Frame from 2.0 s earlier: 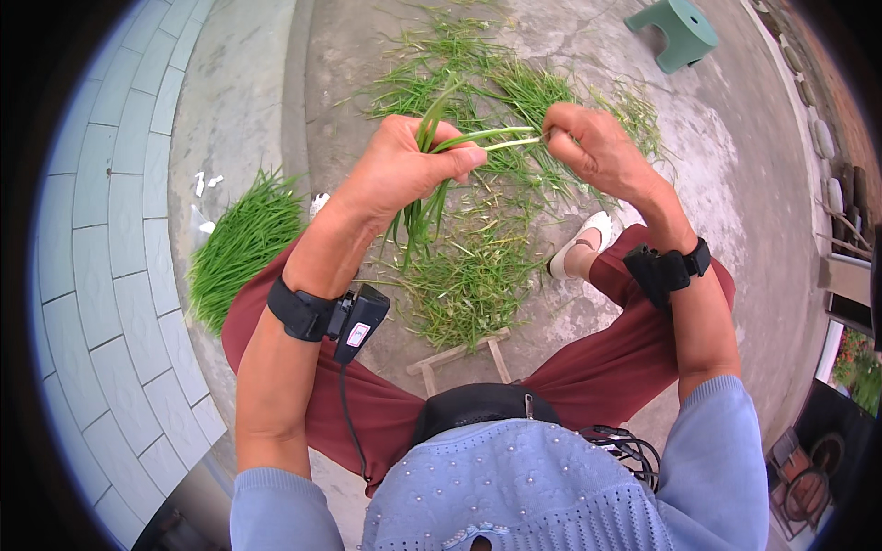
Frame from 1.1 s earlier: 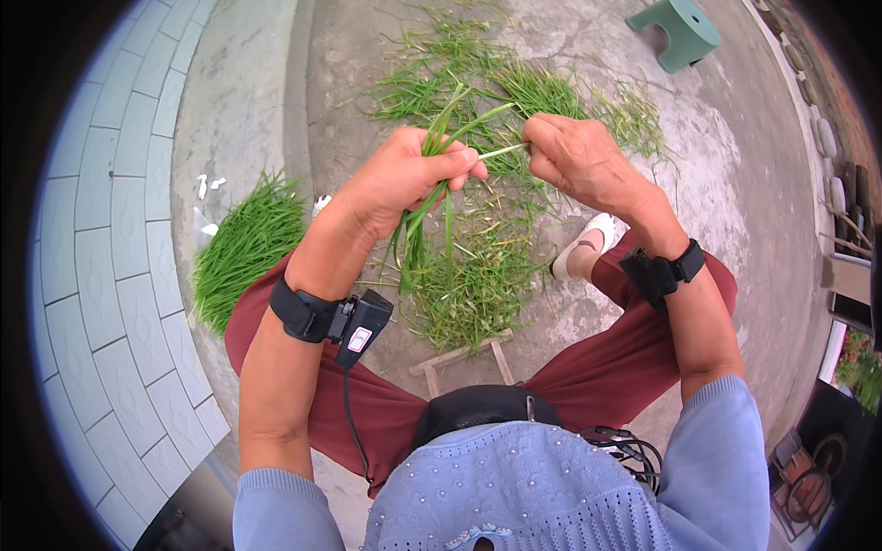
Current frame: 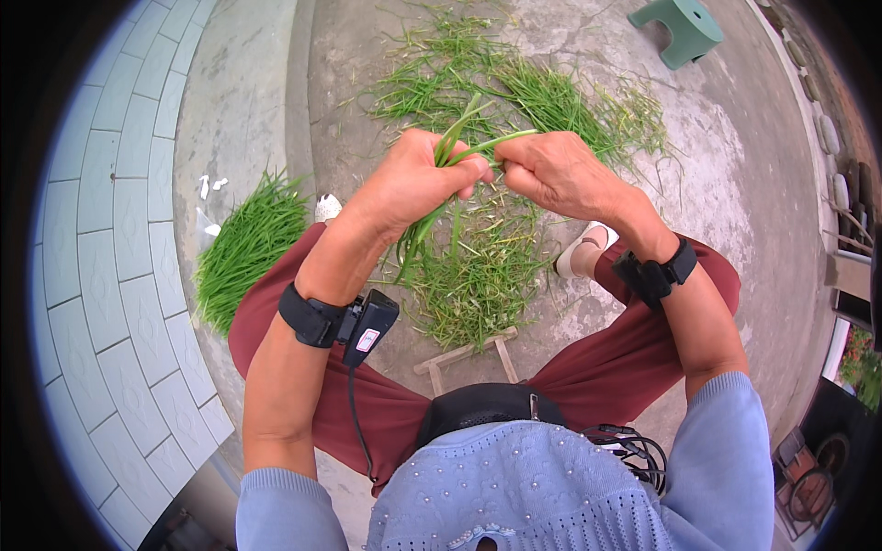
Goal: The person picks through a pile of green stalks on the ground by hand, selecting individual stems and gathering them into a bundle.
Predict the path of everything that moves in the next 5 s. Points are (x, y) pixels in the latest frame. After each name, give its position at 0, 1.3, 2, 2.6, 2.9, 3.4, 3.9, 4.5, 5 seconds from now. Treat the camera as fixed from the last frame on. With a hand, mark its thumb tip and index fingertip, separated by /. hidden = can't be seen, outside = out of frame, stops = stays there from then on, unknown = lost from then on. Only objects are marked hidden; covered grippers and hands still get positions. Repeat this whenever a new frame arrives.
bunch of green chives: (436, 186) (400, 165) (422, 130) (397, 134) (340, 125) (323, 125) (324, 123) (338, 125) (333, 119)
left hand: (489, 166)/(490, 178) (432, 103)/(445, 117) (444, 70)/(453, 78) (421, 68)/(430, 79) (335, 41)/(352, 48) (261, 51)/(288, 45) (253, 49)/(283, 40) (275, 44)/(306, 39) (269, 42)/(298, 38)
right hand: (510, 170)/(519, 167) (543, 117)/(550, 142) (469, 168)/(470, 159) (489, 161)/(488, 172) (512, 278)/(512, 272) (508, 294)/(507, 280) (481, 183)/(482, 168) (478, 168)/(487, 182) (439, 242)/(436, 217)

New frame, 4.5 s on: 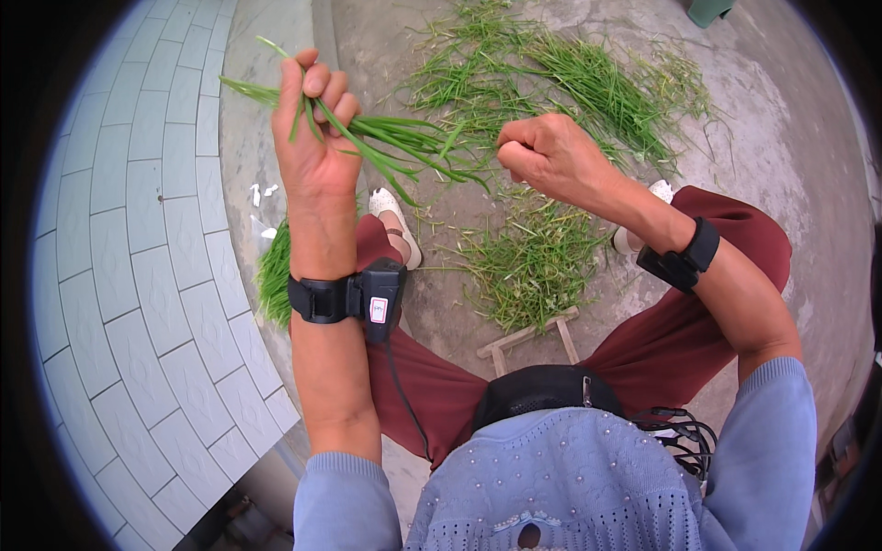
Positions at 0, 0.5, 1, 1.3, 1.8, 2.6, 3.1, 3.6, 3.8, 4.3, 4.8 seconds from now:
bunch of green chives: (361, 125) (357, 120) (348, 120) (337, 124) (333, 141) (334, 151) (344, 203) (341, 234) (349, 263) (359, 217) (233, 231)
left hand: (284, 64)/(313, 53) (278, 63)/(306, 53) (258, 71)/(287, 61) (244, 82)/(254, 87) (243, 78)/(241, 91) (217, 95)/(228, 105) (223, 120)/(236, 152) (203, 163)/(214, 209) (197, 223)/(206, 262) (232, 155)/(244, 183) (176, 230)/(178, 224)
right hand: (509, 148)/(522, 161) (479, 224)/(474, 200) (438, 246)/(422, 255) (482, 301)/(470, 297) (517, 283)/(523, 273) (522, 285)/(528, 275) (536, 225)/(547, 222) (552, 220)/(562, 219) (547, 214)/(546, 210) (520, 224)/(522, 218) (527, 215)/(532, 212)

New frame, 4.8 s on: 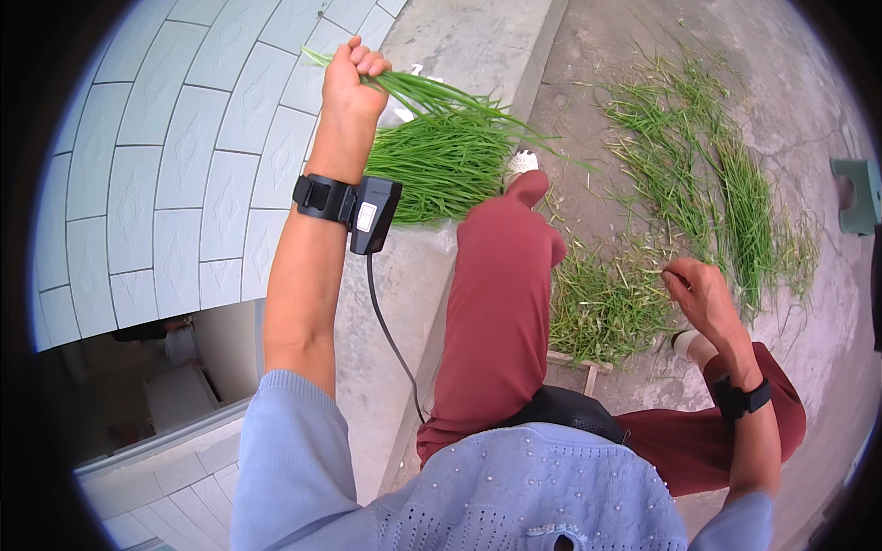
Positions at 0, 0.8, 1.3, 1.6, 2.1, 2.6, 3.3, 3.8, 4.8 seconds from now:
bunch of green chives: (407, 87) (415, 161) hidden hidden hidden hidden hidden hidden hidden
green chive stalk: hidden hidden hidden hidden (373, 166) (387, 162) (314, 171) (350, 164) hidden
left hand: (350, 43)/(356, 39) (365, 158)/(371, 155) (365, 157)/(368, 154) (341, 170)/(344, 170) (197, 205)/(203, 205) (341, 176)/(347, 180) (262, 168)/(266, 171) (310, 159)/(315, 161) (327, 75)/(346, 71)
right hand: (672, 279)/(674, 279) (661, 280)/(661, 278) (664, 285)/(663, 281) (665, 285)/(664, 281) (664, 305)/(667, 302) (679, 300)/(682, 300) (668, 298)/(672, 295) (669, 302)/(674, 300) (664, 314)/(667, 317)

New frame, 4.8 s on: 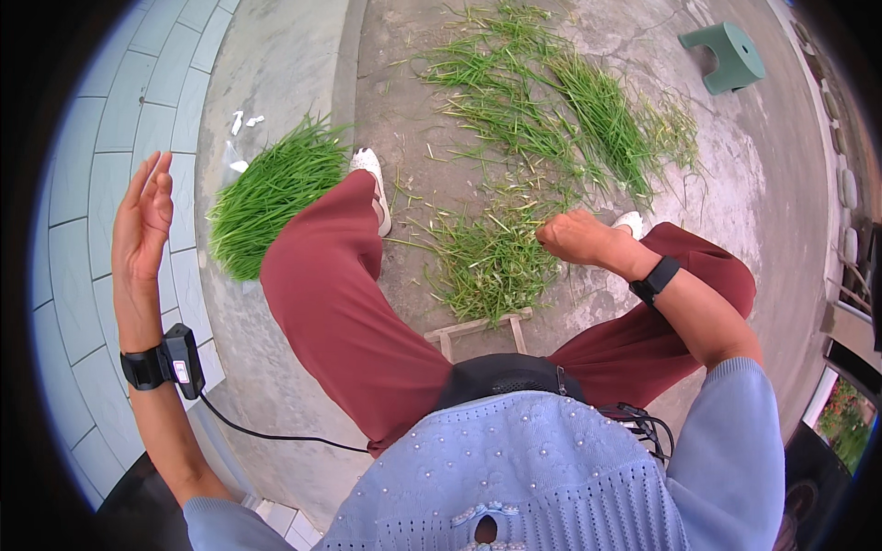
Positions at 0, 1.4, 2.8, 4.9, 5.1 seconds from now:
green chive stalk: hidden hidden (483, 109) (536, 124) (531, 119)
left hand: (146, 166)/(162, 153) (337, 52)/(373, 44) (346, 65)/(376, 56) (557, 92)/(557, 117) (560, 103)/(558, 123)
right hand: (552, 240)/(556, 241) (496, 182)/(500, 182) (469, 111)/(470, 111) (589, 112)/(576, 99) (604, 105)/(598, 86)

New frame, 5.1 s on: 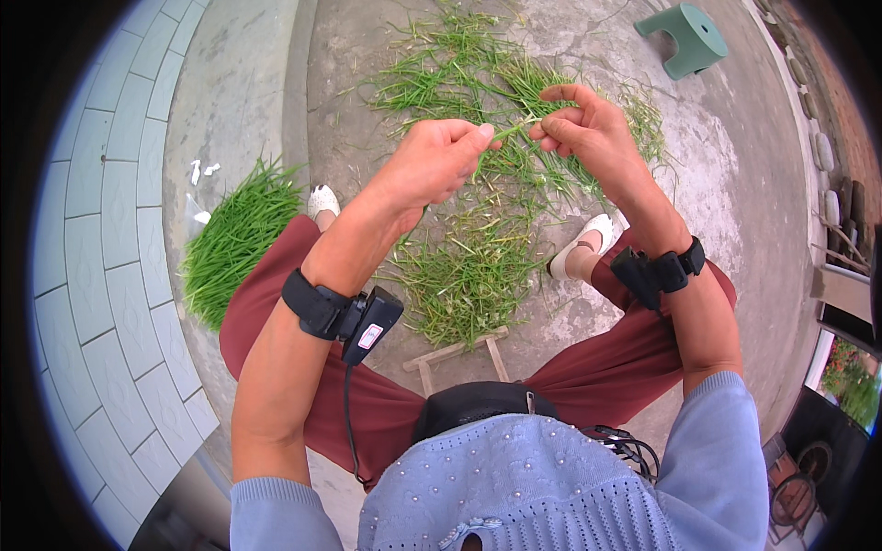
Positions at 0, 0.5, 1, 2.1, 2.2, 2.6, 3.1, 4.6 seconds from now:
green chive stalk: (469, 149) (464, 146) (474, 152) (449, 136) (450, 130) (487, 127) (508, 135) (502, 143)
left hand: (495, 129)/(497, 149) (482, 124)/(497, 140) (488, 127)/(498, 146) (476, 126)/(485, 138) (473, 121)/(484, 129) (497, 115)/(504, 126) (520, 121)/(524, 138) (522, 118)/(540, 135)
right hand: (548, 120)/(541, 99) (547, 160)/(536, 135) (524, 122)/(513, 134) (623, 73)/(611, 74) (599, 97)/(586, 97) (515, 105)/(516, 122) (537, 130)/(548, 140) (589, 120)/(601, 136)

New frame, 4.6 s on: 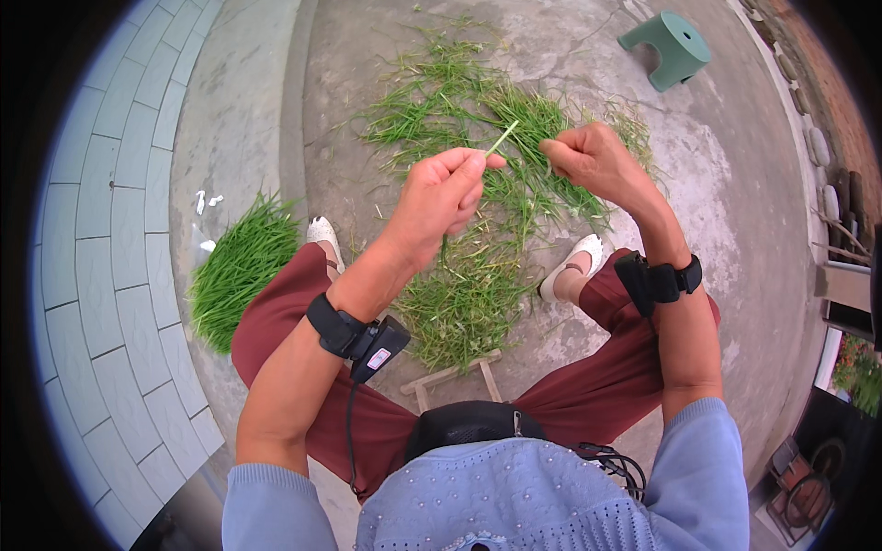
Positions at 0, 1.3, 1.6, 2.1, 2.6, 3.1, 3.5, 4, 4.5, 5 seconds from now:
green chive stalk: (466, 182) (378, 159) (374, 162) (368, 168) (315, 179) (301, 208) (326, 195) (391, 143) (434, 177) (438, 175)
green chive stalk: hidden hidden hidden hidden hidden (533, 230) (528, 235) (563, 173) (498, 181) (491, 185)
left hand: (482, 157)/(502, 170) (360, 93)/(384, 87) unknown
right hand: (553, 150)/(567, 164) (466, 266)/(450, 271) (486, 232)/(487, 219) (444, 268)/(430, 274) (490, 260)/(487, 259) (532, 227)/(536, 234) (527, 236)/(534, 240) (568, 145)/(572, 168) (527, 166)/(538, 196) (562, 123)/(540, 118)

